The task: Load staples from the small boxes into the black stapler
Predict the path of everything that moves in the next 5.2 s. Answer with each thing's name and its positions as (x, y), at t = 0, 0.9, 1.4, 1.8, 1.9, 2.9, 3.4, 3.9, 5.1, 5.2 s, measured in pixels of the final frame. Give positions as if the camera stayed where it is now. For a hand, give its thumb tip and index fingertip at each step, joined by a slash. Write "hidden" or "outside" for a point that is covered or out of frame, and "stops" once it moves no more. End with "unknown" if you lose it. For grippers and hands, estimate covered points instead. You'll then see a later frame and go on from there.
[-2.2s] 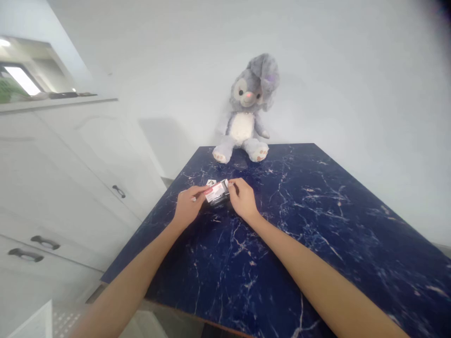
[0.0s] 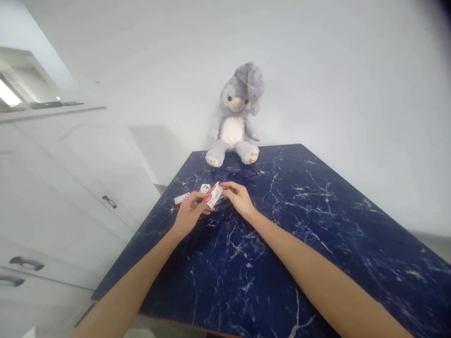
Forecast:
black stapler with orange button: (220, 201) (220, 201) (220, 201) (220, 201) (220, 201) (213, 197) (207, 200) (204, 200) stops
red and white staple box: (214, 195) (222, 201) (217, 202) (187, 200) (187, 198) hidden hidden hidden (180, 224) (180, 224)
left hand: (210, 201)/(208, 197) (220, 215)/(219, 194) (217, 213)/(210, 189) (183, 196)/(184, 196) (184, 197)/(186, 196) (203, 199)/(200, 192) (193, 210)/(194, 205) (193, 198)/(189, 199) (184, 194)/(189, 194) (189, 197)/(193, 196)
right hand: (225, 191)/(220, 186) (228, 185)/(223, 185) (222, 192)/(219, 185) (231, 194)/(230, 184) (231, 194)/(230, 184) (225, 200)/(224, 182) (225, 200)/(223, 189) (219, 204)/(219, 183) (208, 175)/(200, 187) (208, 176)/(201, 188)

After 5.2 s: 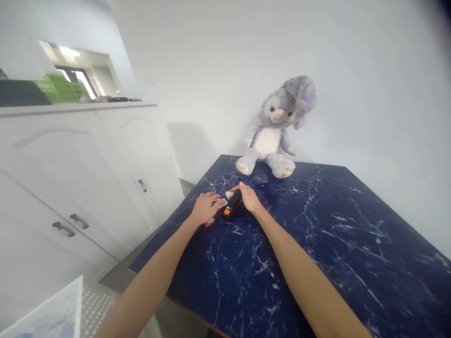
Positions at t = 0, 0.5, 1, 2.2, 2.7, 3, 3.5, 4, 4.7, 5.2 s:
black stapler with orange button: (233, 204) (234, 205) (234, 205) (230, 207) (253, 222) (257, 233) (257, 237) (262, 242) (281, 226) (282, 225)
white box with black picture: (229, 194) (243, 192) (248, 205) (238, 216) (252, 242) (251, 254) (282, 270) stops
red and white staple box: (209, 223) (209, 223) (209, 223) (209, 223) (209, 223) (209, 223) (209, 223) (234, 240) (255, 259) (255, 259)
red and white staple box: (209, 199) (209, 199) (209, 199) (209, 199) (209, 199) (209, 199) (228, 208) hidden hidden hidden
red and white staple box: (222, 203) (222, 206) (223, 207) hidden hidden (254, 226) (254, 228) (254, 228) (257, 228) (243, 215)
left hand: (219, 199)/(221, 199) (220, 206)/(222, 200) (213, 202)/(218, 200) (228, 218)/(227, 213) unknown
right hand: (242, 183)/(231, 193) (247, 183)/(243, 188) (252, 201)/(250, 200) (244, 224)/(242, 214) (261, 252)/(258, 244) (262, 263)/(259, 257) (293, 240)/(293, 229) (276, 254)/(278, 251) (294, 239)/(298, 242) (297, 238)/(301, 238)

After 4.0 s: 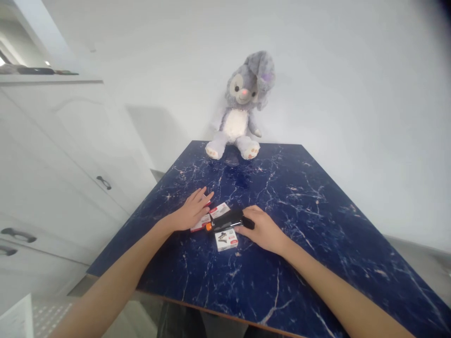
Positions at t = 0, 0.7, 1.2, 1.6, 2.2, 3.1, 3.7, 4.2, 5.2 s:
black stapler with orange button: (227, 221) (244, 204) (245, 202) (240, 210) (237, 210) (234, 211) (227, 206) (218, 207) (228, 215)
red and white staple box: (201, 223) (219, 237) (219, 237) (219, 237) (219, 237) (219, 237) (219, 237) (231, 217) (227, 210)
red and white staple box: (220, 210) (220, 209) (211, 198) (229, 197) (226, 194) stops
left hand: (209, 209)/(213, 194) (223, 216)/(225, 195) (215, 204)/(212, 189) (225, 196)/(231, 194) (218, 205)/(224, 208) (221, 217)/(226, 201) (215, 214)/(219, 201) (210, 203)/(219, 197) (211, 201)/(215, 197)
right hand: (237, 228)/(239, 226) (252, 212)/(256, 215) (255, 211)/(259, 211) (252, 217)/(251, 216) (247, 219)/(242, 203) (246, 218)/(247, 213) (257, 211)/(255, 207) (237, 226)/(235, 207) (236, 225)/(239, 206)

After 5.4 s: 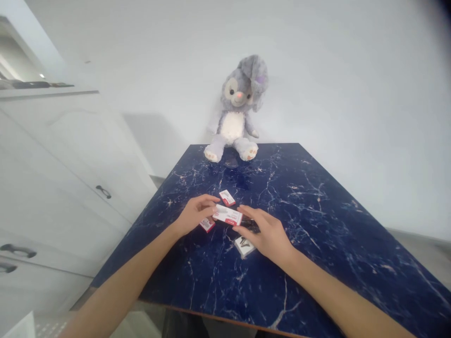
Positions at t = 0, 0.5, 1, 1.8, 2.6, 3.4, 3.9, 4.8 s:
black stapler with orange button: (244, 223) (244, 223) (244, 223) (244, 223) (244, 223) (244, 223) (237, 213) (237, 212)
red and white staple box: (228, 215) (221, 208) (222, 207) (223, 207) (231, 206) (232, 233) stops
silver strip of staples: hidden hidden hidden (250, 205) hidden (263, 197) (254, 217) (254, 215)
left hand: (217, 209)/(219, 202) (207, 199)/(207, 194) (211, 202)/(213, 198) (213, 202)/(213, 199) (217, 212)/(218, 206) (222, 226)/(223, 223) (220, 221)/(226, 206) (220, 220)/(226, 206)
right hand: (239, 228)/(240, 205) (241, 226)/(249, 201) (247, 221)/(240, 213) (254, 212)/(250, 206) (257, 205)/(254, 202) (263, 200)/(264, 197) (258, 220)/(260, 219) (258, 217)/(259, 218)

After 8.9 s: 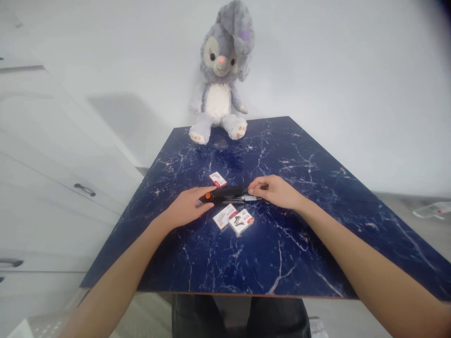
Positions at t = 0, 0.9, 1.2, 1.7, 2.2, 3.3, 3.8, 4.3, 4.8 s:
black stapler with orange button: (225, 194) (225, 194) (225, 194) (226, 195) (225, 195) (228, 198) (226, 191) (237, 195) (236, 203)
red and white staple box: (225, 216) (225, 216) (225, 216) (225, 216) (225, 216) (225, 216) (225, 216) (225, 216) (252, 222)
red and white staple box: hidden hidden hidden hidden hidden hidden hidden (196, 204) (227, 209)
left hand: (211, 204)/(216, 188) (211, 204)/(216, 188) (211, 203)/(216, 188) (211, 204)/(216, 188) (212, 206)/(216, 190) (219, 208)/(221, 191) (223, 205)/(217, 182) (208, 211)/(200, 193) (232, 222)/(232, 195)
right hand: (251, 192)/(251, 194) (253, 200)/(251, 198) (251, 199)/(251, 199) (250, 200)/(249, 199) (268, 183)/(264, 178) (252, 194)/(240, 176) (250, 182)/(249, 183) (240, 202)/(253, 205) (248, 227)/(251, 217)

